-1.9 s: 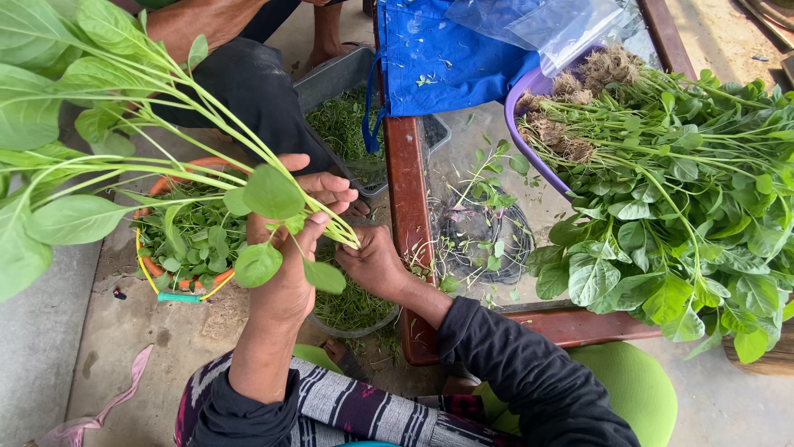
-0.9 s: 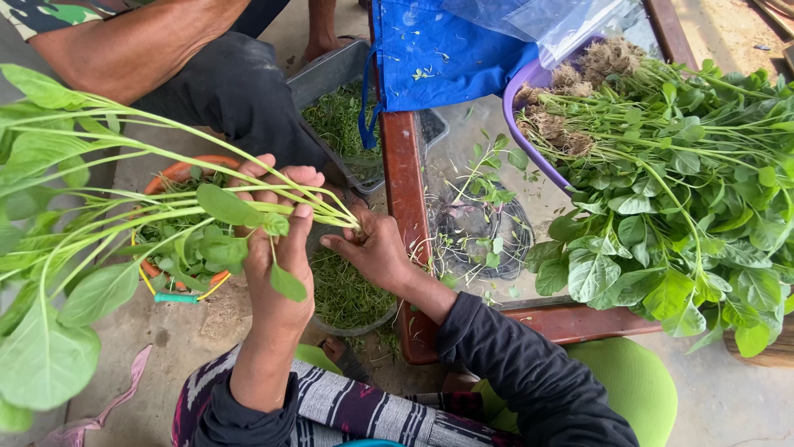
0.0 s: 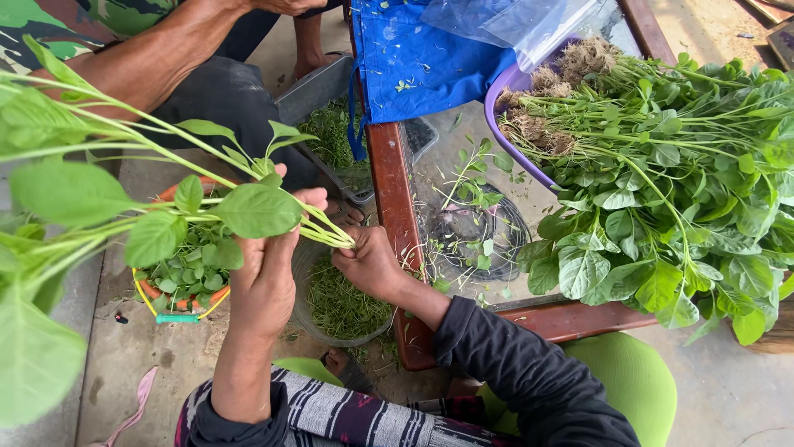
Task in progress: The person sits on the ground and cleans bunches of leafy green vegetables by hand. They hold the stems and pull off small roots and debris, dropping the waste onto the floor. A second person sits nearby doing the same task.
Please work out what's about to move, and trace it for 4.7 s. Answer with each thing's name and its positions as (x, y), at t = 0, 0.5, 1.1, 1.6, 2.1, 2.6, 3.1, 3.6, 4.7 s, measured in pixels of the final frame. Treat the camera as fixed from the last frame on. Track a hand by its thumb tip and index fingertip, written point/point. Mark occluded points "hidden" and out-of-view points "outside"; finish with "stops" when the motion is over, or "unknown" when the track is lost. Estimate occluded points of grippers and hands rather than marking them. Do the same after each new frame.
leafy green bunch with roots: (149, 180) (171, 224) (152, 181) (417, 163) (601, 182) (590, 187) (411, 128) (275, 138) (430, 49)
left hand: (295, 218)/(286, 179) (324, 208)/(320, 192) (288, 216)/(309, 200) (385, 269)/(377, 253) (398, 315)/(400, 287) (413, 324)/(426, 307) (391, 284)/(414, 262) (347, 276)/(378, 241) (425, 99)/(422, 95)
right hand: (333, 253)/(356, 257) (321, 253)/(313, 223) (389, 279)/(376, 265) (392, 297)/(381, 223) (550, 204)/(528, 194) (535, 222)/(514, 219) (452, 234)/(439, 166) (390, 270)/(372, 256) (501, 333)/(501, 319)

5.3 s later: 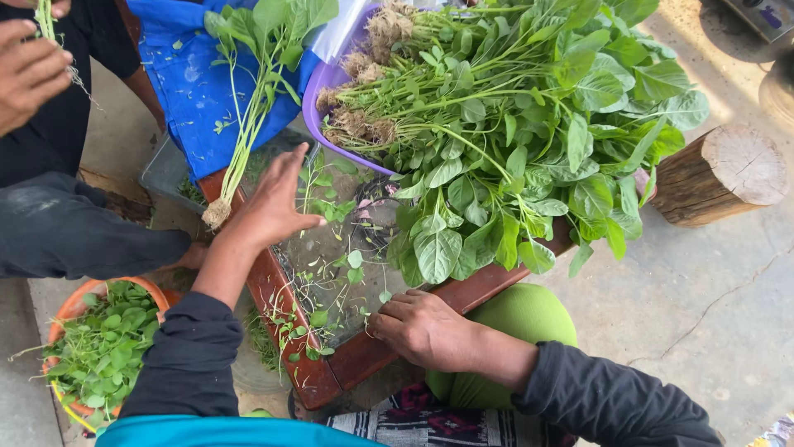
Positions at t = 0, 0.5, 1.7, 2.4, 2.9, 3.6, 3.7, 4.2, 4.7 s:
thin seedling with round leaves: hidden hidden (338, 269) (314, 258) (305, 288) (315, 235) (308, 242) hidden hidden
left hand: (319, 223)/(298, 143) (285, 196)/(291, 181) (206, 281)/(196, 259) (258, 278)/(264, 274) (236, 317)/(241, 317) (208, 362)/(202, 354) (198, 372)/(177, 347) outside (39, 416)/outside
right hand: (384, 340)/(377, 327) (386, 297)/(380, 285) (318, 212)/(315, 201) (303, 253)/(290, 246) (280, 306)/(261, 295) (285, 258)/(277, 253) (281, 266)/(272, 262) (57, 396)/(43, 378) (251, 279)/(239, 263)

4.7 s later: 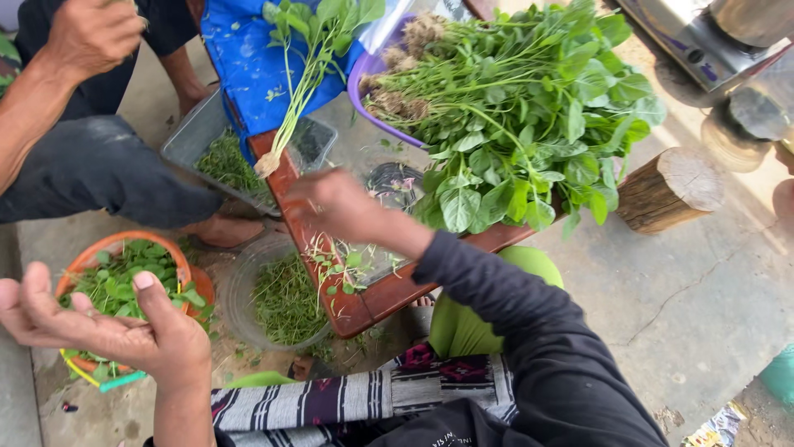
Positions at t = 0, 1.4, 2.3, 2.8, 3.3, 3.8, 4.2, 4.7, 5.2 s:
leafy green bunch with roots: hidden (501, 85) (489, 110) (416, 70) (233, 92) outside outside outside (56, 192)
left hand: (145, 271)/(44, 281) (273, 253)/(264, 232) (401, 126)/(409, 112) (283, 134)/(277, 117) (284, 237)/(290, 216) (211, 260)/(194, 230) (215, 290)/(175, 249) (234, 284)/(170, 248) (242, 280)/(221, 249)
right hand: (298, 213)/(290, 198) (431, 87)/(420, 84) (417, 207)/(402, 192) (415, 176)/(410, 133) (267, 174)/(244, 158) (261, 276)/(258, 251) (253, 270)/(242, 264) (246, 280)/(232, 266) (252, 264)/(244, 254)

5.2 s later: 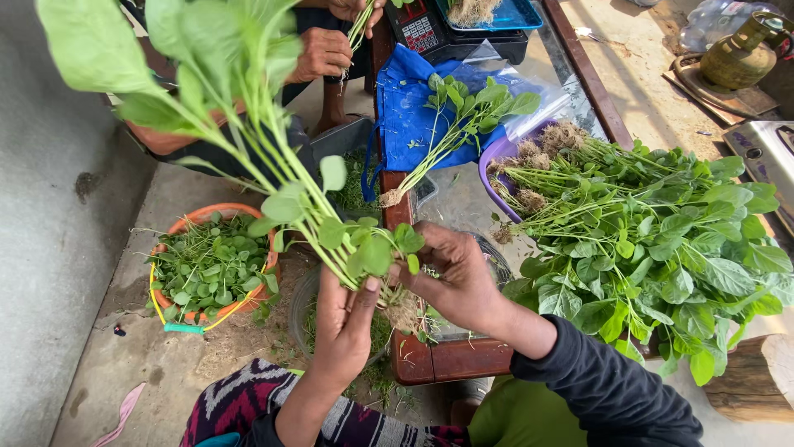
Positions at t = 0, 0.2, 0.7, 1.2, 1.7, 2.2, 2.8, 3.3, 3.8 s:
leafy green bunch with roots: (267, 155) (225, 204) (189, 193) (231, 172) (244, 175) (218, 183) (237, 191) (227, 187) (237, 177)
small green sprig: hidden (405, 221) (379, 226) (401, 232) (445, 215) (475, 203) (463, 208) (451, 214) (451, 214)
left hand: (374, 284)/(365, 250) (377, 287)/(351, 253) (367, 293)/(330, 260) (374, 301)/(343, 263) (375, 301)/(344, 262) (347, 278)/(312, 246) (339, 275)/(315, 249) (333, 270)/(306, 243) (340, 283)/(323, 247)
right hand: (394, 274)/(393, 264) (402, 265)/(399, 248) (439, 227)/(439, 218) (417, 295)/(402, 276) (407, 288)/(398, 273) (473, 181)/(471, 177) (430, 250)/(419, 226) (428, 327)/(399, 276) (392, 297)/(382, 284)

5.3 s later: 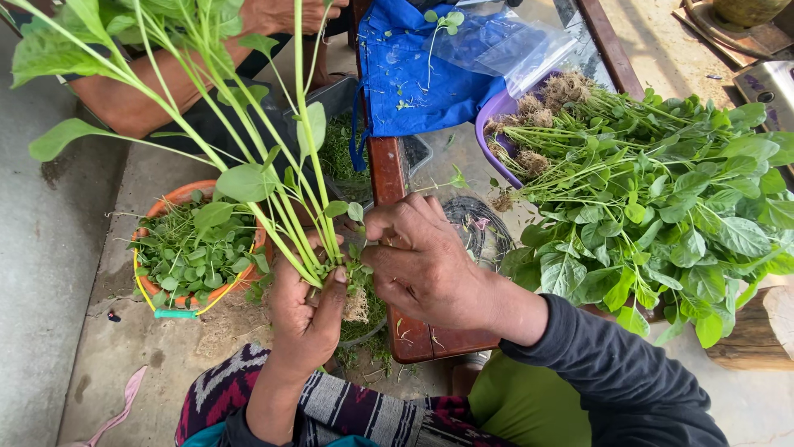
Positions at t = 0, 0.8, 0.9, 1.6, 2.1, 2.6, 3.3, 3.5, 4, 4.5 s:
leafy green bunch with roots: (242, 143) (217, 145) (221, 146) (183, 153) (200, 127) (170, 143) (246, 126) (239, 132) (214, 140) (243, 151)
left hand: (340, 274)/(328, 239) (319, 273)/(310, 242) (322, 273)/(313, 242) (334, 261)/(315, 225) (305, 258)/(305, 211) (256, 248)/(270, 199) (307, 245)/(298, 206) (306, 244)/(299, 206) (275, 251)/(274, 209) (294, 259)/(293, 212)
right hand: (384, 275)/(368, 263) (384, 266)/(371, 253) (382, 272)/(370, 258) (436, 192)/(426, 172) (329, 299)/(325, 235) (328, 285)/(314, 265) (356, 288)/(327, 279) (350, 281)/(333, 278) (360, 270)/(343, 257) (336, 286)/(319, 247)

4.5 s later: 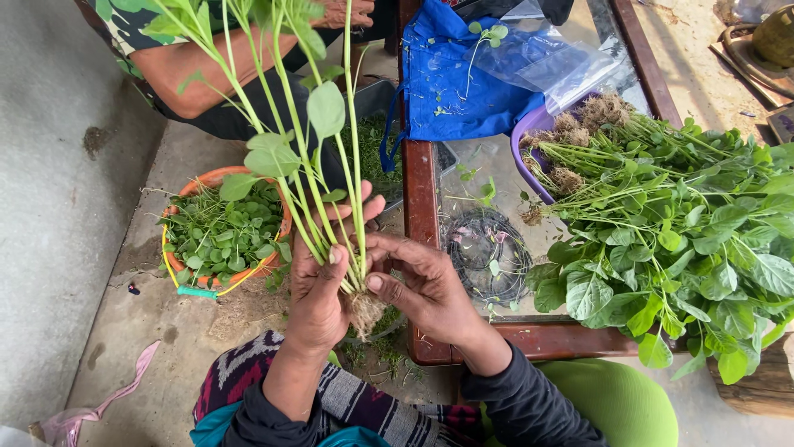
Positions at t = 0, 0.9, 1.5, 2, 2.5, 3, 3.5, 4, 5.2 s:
leafy green bunch with roots: (298, 143) (300, 189) (253, 166) (216, 180) (220, 178) (217, 180) (218, 179) (214, 194) (215, 174)
left hand: (338, 252)/(337, 206) (345, 243)/(350, 229) (346, 229)/(341, 214) (344, 235)/(342, 212) (344, 234)/(341, 209) (340, 234)/(338, 208) (345, 234)/(345, 207) (337, 230)/(319, 195) (341, 230)/(325, 218)
right hand: (369, 282)/(356, 243) (383, 264)/(383, 264) (380, 277)/(372, 260) (380, 270)/(371, 258) (383, 266)/(381, 258) (373, 275)/(359, 243) (383, 263)/(386, 257) (377, 274)/(374, 250) (392, 257)/(388, 237)

